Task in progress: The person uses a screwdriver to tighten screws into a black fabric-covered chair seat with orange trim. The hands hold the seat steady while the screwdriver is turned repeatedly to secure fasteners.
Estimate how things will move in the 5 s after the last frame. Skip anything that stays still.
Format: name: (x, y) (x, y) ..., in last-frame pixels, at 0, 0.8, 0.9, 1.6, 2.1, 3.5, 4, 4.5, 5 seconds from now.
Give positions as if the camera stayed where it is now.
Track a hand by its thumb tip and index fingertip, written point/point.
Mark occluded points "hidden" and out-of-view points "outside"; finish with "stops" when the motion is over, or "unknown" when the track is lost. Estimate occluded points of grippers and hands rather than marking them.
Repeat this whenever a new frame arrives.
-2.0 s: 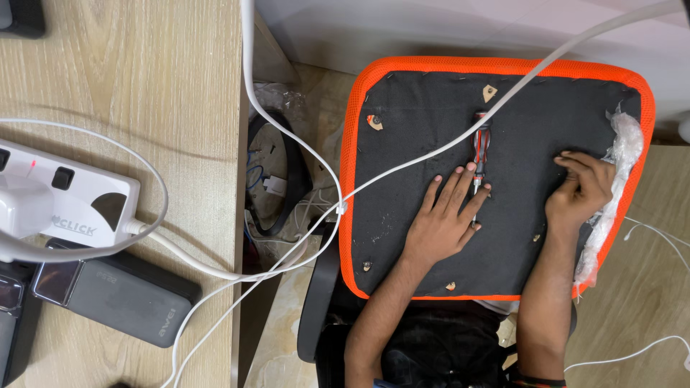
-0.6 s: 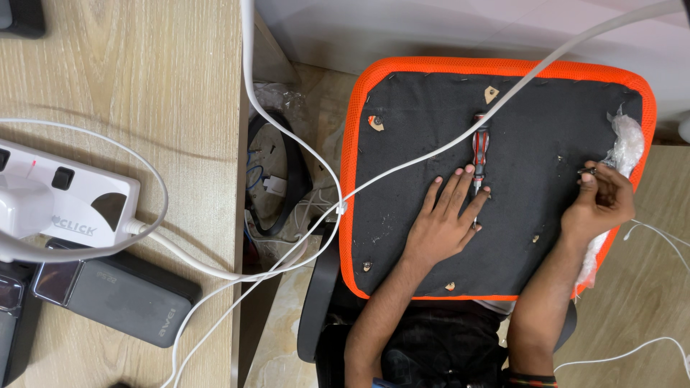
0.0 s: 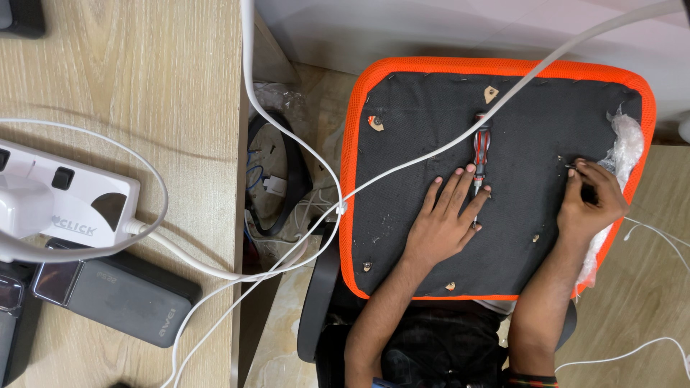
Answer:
right hand: (576, 169)/(578, 167) (564, 171)/(579, 169) (562, 169)/(581, 171) (569, 161)/(569, 163) (551, 157)/(571, 160) (558, 161)/(564, 152) (553, 154)/(565, 155) (551, 160)/(567, 156) (563, 157)/(575, 153)

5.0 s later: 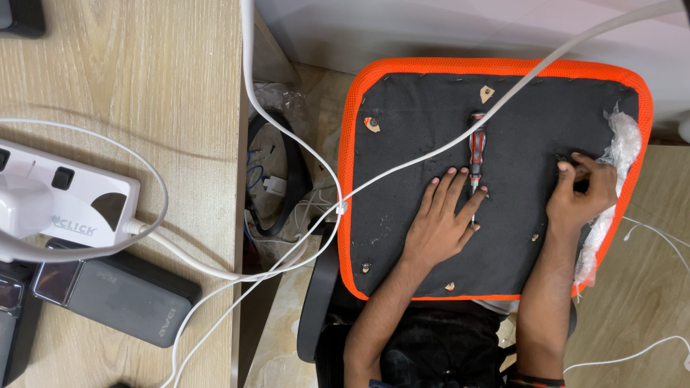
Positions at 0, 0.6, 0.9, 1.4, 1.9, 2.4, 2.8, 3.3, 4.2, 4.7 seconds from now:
red and black screwdriver: (475, 153) (475, 153) (476, 153) (524, 163) (549, 185) (540, 187) (551, 176) (624, 213) (646, 181) (650, 186)
left hand: (477, 225)/(483, 189) (477, 226)/(483, 195) (479, 224)/(481, 205) (472, 222)/(478, 219) (474, 215)/(479, 215) (464, 212)/(464, 224) (477, 223)/(476, 231) (488, 224)/(484, 225) (481, 217)/(479, 209) (480, 217)/(479, 208)
right hand: (563, 156)/(575, 153) (571, 162)/(559, 167) (561, 160)/(562, 162) (510, 215)/(507, 193) (496, 215)/(504, 212) (490, 220)/(490, 207) (500, 221)/(502, 195) (547, 201)/(554, 200) (593, 158)/(617, 162) (595, 158)/(614, 166)

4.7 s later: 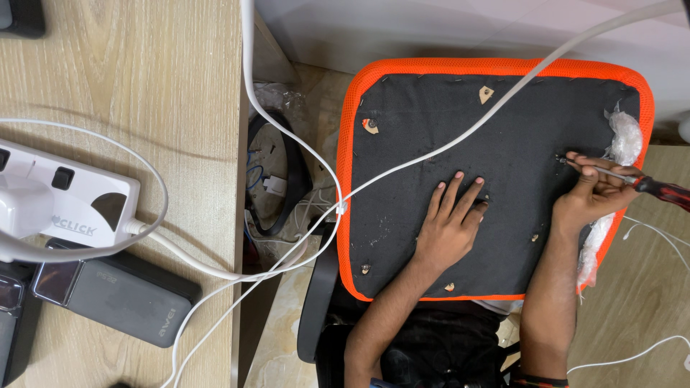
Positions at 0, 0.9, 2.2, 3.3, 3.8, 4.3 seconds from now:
red and black screwdriver: (650, 186) (647, 178) (641, 152) (647, 158) (643, 177) (647, 167)
right hand: (595, 158)/(615, 166) (586, 161)/(607, 163) (583, 158)/(577, 158) (586, 162)/(594, 148) (572, 157)/(592, 160) (580, 155)/(584, 153)

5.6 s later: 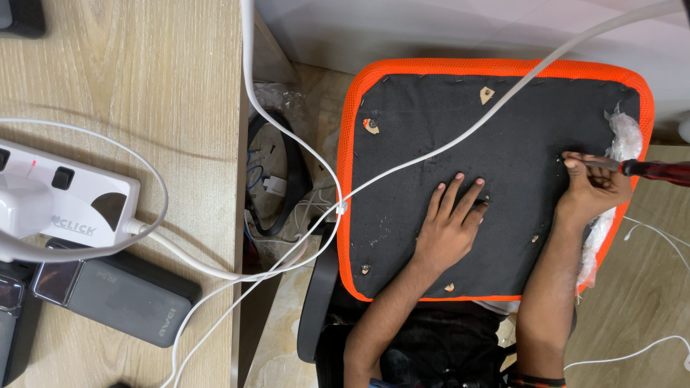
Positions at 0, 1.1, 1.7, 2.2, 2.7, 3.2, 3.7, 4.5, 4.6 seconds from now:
red and black screwdriver: (641, 168) (647, 173) (645, 159) (621, 181) (641, 176) (643, 170) (640, 171) (642, 181) (642, 180)
left hand: (481, 218)/(478, 208) (499, 220)/(492, 173) (497, 213)/(486, 170) (504, 213)/(495, 170) (501, 216)/(495, 175) (494, 223)/(495, 184) stops
right hand: (571, 152)/(585, 159) (600, 165)/(595, 150) (587, 161)/(598, 144) (565, 156)/(574, 154) (578, 158)/(579, 154) (584, 160)/(595, 146) (585, 157)/(590, 150) (585, 157)/(592, 162) (585, 157)/(592, 162)

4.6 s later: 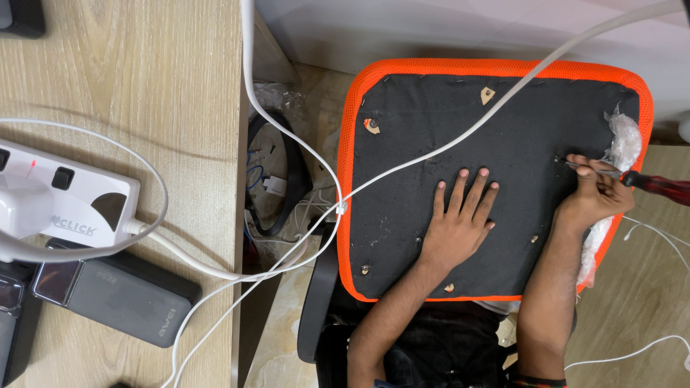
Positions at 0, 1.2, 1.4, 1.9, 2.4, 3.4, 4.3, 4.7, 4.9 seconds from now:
red and black screwdriver: (641, 181) (640, 180) (636, 184) (636, 184) (635, 188) (554, 217) (488, 233) stops
small black screw: (560, 160) (559, 160) (558, 159) (558, 160) (558, 160) (551, 143) stops
left hand: (494, 223)/(494, 187) (493, 223)/(494, 186) (492, 224)/(493, 186) (492, 224)/(493, 187) (493, 223)/(494, 187) (433, 211)/(455, 188) (414, 223)/(430, 204) stops
right hand: (585, 157)/(592, 162) (630, 183)/(649, 156) (612, 182)/(629, 168) (603, 171)/(624, 164) (604, 182)/(626, 174) (529, 224)/(547, 200) (461, 240)/(467, 222) (463, 237)/(471, 217) (463, 237)/(471, 217)

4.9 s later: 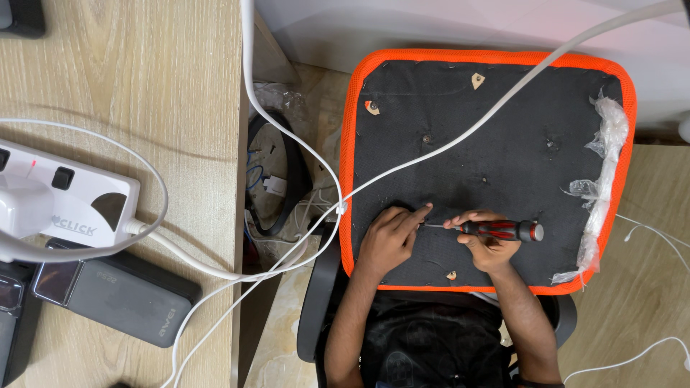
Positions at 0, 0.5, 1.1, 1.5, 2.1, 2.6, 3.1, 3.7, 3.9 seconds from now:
red and black screwdriver: (491, 230) (485, 224) (471, 241) (461, 243) (464, 234) (478, 249) (469, 262) (471, 258) (460, 258)
left hand: (416, 226)/(429, 205) (420, 226)/(430, 206) (421, 226)/(430, 206) (421, 224)/(431, 209) (425, 228)/(436, 219) (429, 228)/(436, 221) (423, 229)/(431, 225) stops
right hand: (462, 237)/(470, 217) (458, 232)/(465, 212) (445, 241)/(453, 207) (431, 251)/(443, 227) (439, 243)/(445, 226) (474, 268)/(465, 247) (451, 276)/(456, 262) (459, 270)/(462, 242) (458, 266)/(452, 239)

